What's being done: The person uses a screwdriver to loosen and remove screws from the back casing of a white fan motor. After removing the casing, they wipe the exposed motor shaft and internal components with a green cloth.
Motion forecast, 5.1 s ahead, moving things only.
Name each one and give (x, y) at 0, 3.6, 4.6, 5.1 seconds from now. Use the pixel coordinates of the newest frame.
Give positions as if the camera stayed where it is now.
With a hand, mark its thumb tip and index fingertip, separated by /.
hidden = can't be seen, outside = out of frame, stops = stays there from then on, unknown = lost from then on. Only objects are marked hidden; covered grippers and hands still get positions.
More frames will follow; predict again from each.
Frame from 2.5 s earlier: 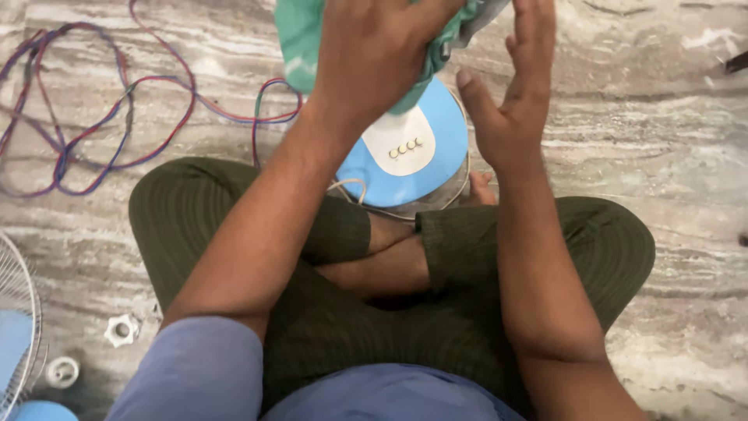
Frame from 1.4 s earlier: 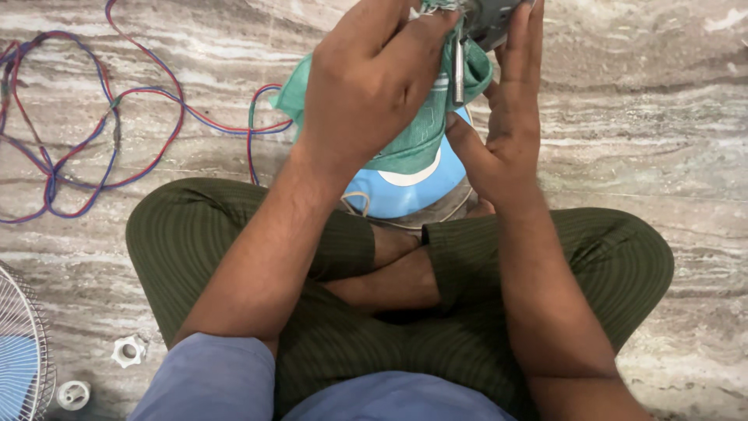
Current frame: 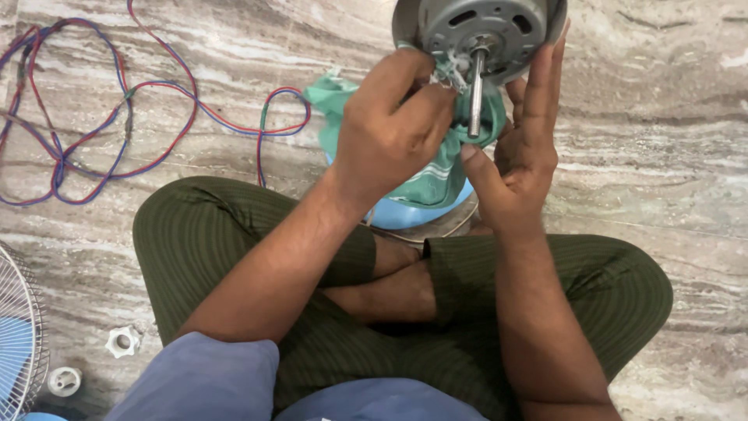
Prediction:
green cloth: (432, 158) (435, 139) hidden hidden
left hand: (448, 92)/(446, 90) (449, 12)/outside unknown
right hand: (465, 144)/(542, 69) (486, 56)/outside (502, 53)/(509, 11) (487, 62)/(496, 46)

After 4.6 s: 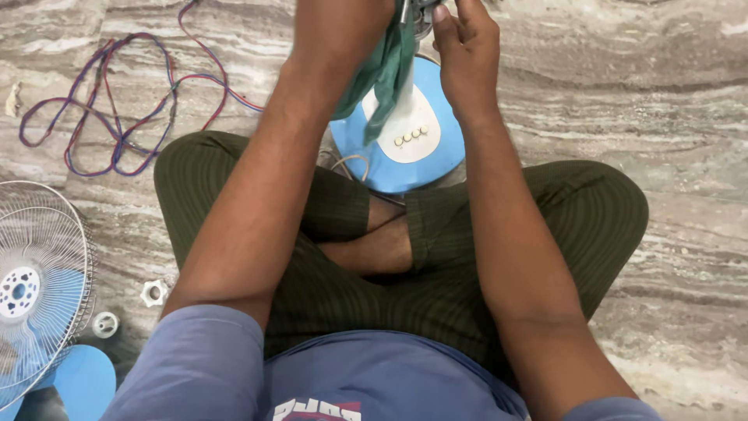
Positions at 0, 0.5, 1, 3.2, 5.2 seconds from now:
green cloth: hidden hidden (396, 103) (343, 43) (390, 76)
right hand: (436, 9)/outside (438, 27)/(445, 16) (444, 30)/(438, 15) (439, 31)/(435, 23) (432, 27)/(425, 13)

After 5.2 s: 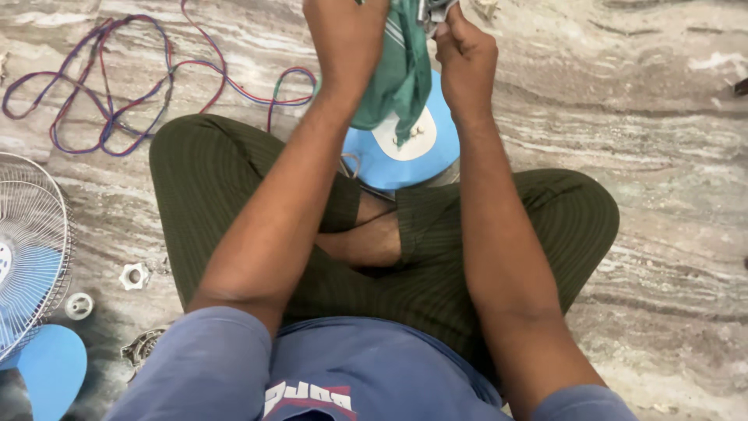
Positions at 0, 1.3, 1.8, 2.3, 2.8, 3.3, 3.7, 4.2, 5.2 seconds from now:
green cloth: (397, 68) (400, 114) (446, 112) (418, 108) (415, 109) (414, 100) (414, 109) (402, 104) (373, 99)
left hand: outside (377, 88)/(382, 67) (376, 59)/(363, 18) (417, 63)/outside (418, 80)/(410, 5) (406, 75)/(388, 8) (415, 80)/(409, 13) (421, 75)/(407, 11) (401, 16)/(389, 11)
right hand: (439, 24)/(433, 10) (385, 91)/(398, 50) (513, 9)/(518, 11) (452, 11)/(467, 18) (456, 24)/(472, 38) (450, 29)/(451, 40) (439, 37)/(450, 49) (435, 35)/(434, 63) (440, 37)/outside

